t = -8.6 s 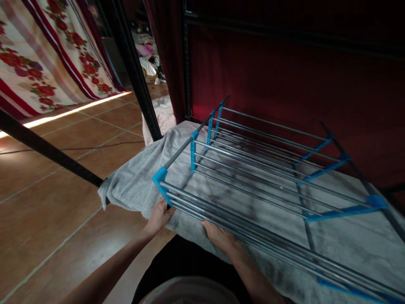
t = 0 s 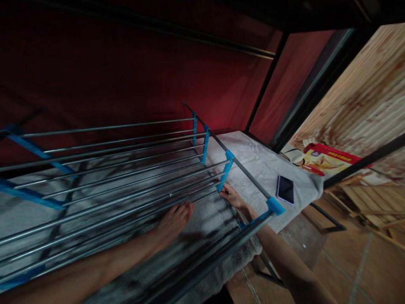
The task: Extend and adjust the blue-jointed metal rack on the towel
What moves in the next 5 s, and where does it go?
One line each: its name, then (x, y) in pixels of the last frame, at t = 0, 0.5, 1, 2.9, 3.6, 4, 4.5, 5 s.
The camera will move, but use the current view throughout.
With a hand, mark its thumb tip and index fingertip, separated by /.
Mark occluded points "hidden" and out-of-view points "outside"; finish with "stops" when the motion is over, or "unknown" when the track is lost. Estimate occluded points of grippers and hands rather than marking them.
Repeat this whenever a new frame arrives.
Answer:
metal rack with blue plastic joints: (147, 193) (147, 202) (149, 201) (149, 192) stops
left hand: (180, 218)/(194, 210) (175, 219)/(183, 209) (175, 218)/(185, 205) (182, 207)/(188, 203) stops

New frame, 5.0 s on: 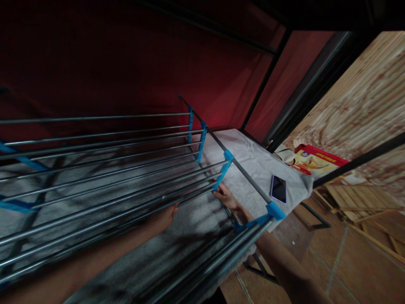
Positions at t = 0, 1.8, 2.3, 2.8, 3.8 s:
metal rack with blue plastic joints: (139, 194) (131, 202) (131, 202) (135, 209) (137, 202)
left hand: (177, 208)/(183, 203) (118, 266)/(140, 252) unknown
right hand: (214, 192)/(213, 189) (243, 184)/(240, 178) unknown

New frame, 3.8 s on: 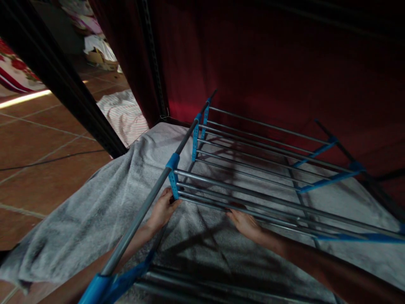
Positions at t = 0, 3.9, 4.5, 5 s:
metal rack with blue plastic joints: (253, 194) (250, 195) (258, 210) (263, 227)
left hand: (180, 199)/(179, 198) (151, 241)/(155, 233) (148, 259)/(156, 250) (134, 253)/(142, 241)

